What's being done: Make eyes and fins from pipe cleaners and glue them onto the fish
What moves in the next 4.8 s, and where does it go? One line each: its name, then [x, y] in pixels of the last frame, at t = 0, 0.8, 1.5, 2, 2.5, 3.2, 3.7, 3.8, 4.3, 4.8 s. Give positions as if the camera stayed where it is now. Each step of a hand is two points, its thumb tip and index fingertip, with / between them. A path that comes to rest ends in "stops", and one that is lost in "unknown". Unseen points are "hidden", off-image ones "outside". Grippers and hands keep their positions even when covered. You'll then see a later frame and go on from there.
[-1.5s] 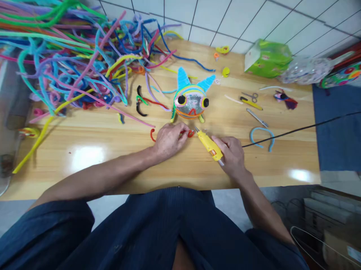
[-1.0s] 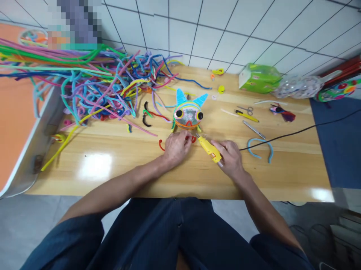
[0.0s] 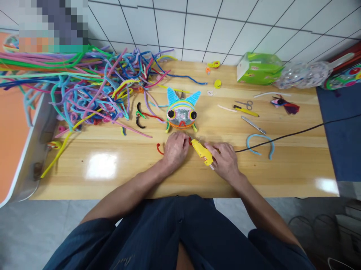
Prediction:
yellow hot glue gun: [202, 151] [198, 153] [197, 154] [196, 154] [196, 155] [193, 155] stops

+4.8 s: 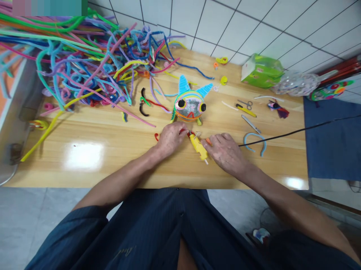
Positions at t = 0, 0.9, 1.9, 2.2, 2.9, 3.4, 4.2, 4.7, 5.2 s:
yellow hot glue gun: [199, 147] [200, 147] [244, 99] [244, 96] stops
curved red pipe cleaner: [183, 131] [183, 131] [188, 132] [187, 131] [197, 133] [196, 145] [197, 157] [187, 155] [184, 157]
left hand: [184, 131]/[186, 134] [184, 130]/[186, 133] [192, 132]/[191, 134] [192, 132]/[191, 134] [201, 133]/[196, 134] [205, 143]/[194, 143] [182, 146]/[175, 150] [170, 160]/[168, 158] [184, 158]/[181, 159]
right hand: [208, 145]/[203, 142] [208, 146]/[203, 142] [238, 106]/[238, 106] [240, 103]/[239, 102] [219, 134]/[218, 130] [198, 139]/[196, 137] [199, 143]/[195, 146] [193, 148]/[192, 153] [190, 151]/[189, 156]

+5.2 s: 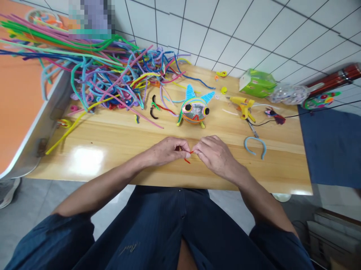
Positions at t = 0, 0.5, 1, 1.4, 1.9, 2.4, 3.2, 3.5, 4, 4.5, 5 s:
curved red pipe cleaner: [191, 152] [193, 149] [201, 141] [229, 127] [222, 114] [214, 109] stops
red pipe cleaner with green tip: [164, 108] [164, 108] [164, 108] [164, 108] [164, 108] [164, 108] [182, 128] [183, 130] [215, 133] [218, 112] [221, 108]
left hand: [190, 155]/[187, 157] [191, 157]/[189, 153] [191, 145]/[185, 144] [184, 125]/[180, 132] [186, 135]/[172, 139] [165, 112]/[164, 114] [171, 123]/[170, 125] [176, 126]/[176, 126] [176, 127]/[171, 132] [168, 119]/[164, 123] [161, 108]/[156, 113]
right hand: [196, 149]/[195, 154] [197, 146]/[195, 151] [204, 142]/[202, 145] [233, 123]/[233, 125] [227, 109]/[227, 112] [228, 109]/[231, 106] [181, 134]/[177, 125] [194, 134]/[188, 135] [221, 131]/[218, 137] [219, 115]/[220, 114] [226, 113]/[227, 110]

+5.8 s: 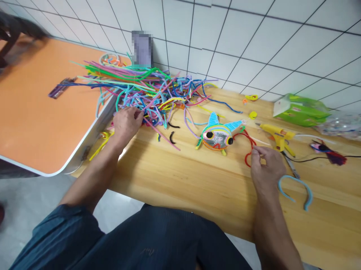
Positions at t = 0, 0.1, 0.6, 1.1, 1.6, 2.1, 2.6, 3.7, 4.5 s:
left hand: [142, 113]/[141, 114] [144, 114]/[141, 112] [141, 104]/[140, 108] [146, 110]/[145, 110] [154, 114]/[153, 114] [148, 115]/[149, 113] [150, 114]/[150, 107] [152, 108]/[152, 114] [145, 109]/[150, 116]
right hand: [254, 151]/[252, 148] [254, 151]/[251, 148] [266, 150]/[264, 147] [246, 160]/[244, 157] [150, 111]/[149, 112] [158, 107]/[161, 112] [160, 111]/[163, 113] [154, 109]/[157, 114] [158, 99]/[158, 98]

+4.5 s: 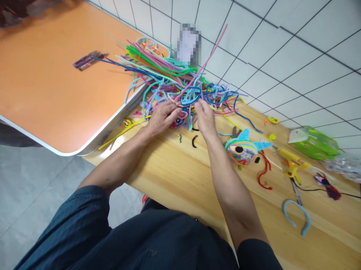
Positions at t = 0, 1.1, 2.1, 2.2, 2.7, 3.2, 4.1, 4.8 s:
long dark blue pipe cleaner: hidden hidden hidden hidden [204, 95] [211, 95] [213, 98] [224, 143]
left hand: [183, 109]/[180, 116] [201, 99]/[204, 100] [197, 84]/[195, 88] [195, 81]/[192, 84] [192, 97]/[197, 91] [194, 91]/[196, 92] [198, 98]/[200, 92] [202, 83]/[199, 83]
right hand: [195, 101]/[191, 99] [183, 150]/[179, 145] [230, 121]/[220, 119] [234, 96]/[223, 97] [210, 95]/[209, 95] [220, 89]/[221, 92] [221, 93]/[221, 95] unknown

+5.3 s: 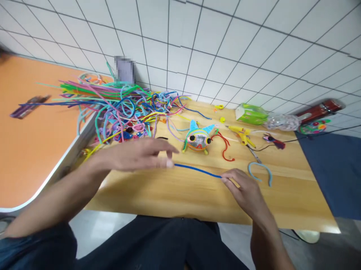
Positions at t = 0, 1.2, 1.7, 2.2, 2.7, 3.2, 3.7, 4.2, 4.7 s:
long dark blue pipe cleaner: [197, 170] [224, 171] [225, 163] [224, 159] [220, 153] [218, 140] [219, 141] [221, 151] [224, 152]
pipe cleaner fish with blue fins: [199, 139] [199, 139] [198, 139] [199, 139] [197, 134] [196, 121] [197, 120] stops
right hand: [225, 176]/[222, 181] [199, 168]/[198, 170] [202, 158]/[207, 146] [200, 150]/[203, 143] [199, 144]/[202, 141] [199, 131]/[202, 129] [201, 135]/[207, 126] [205, 142]/[202, 142] [195, 149]/[192, 151]

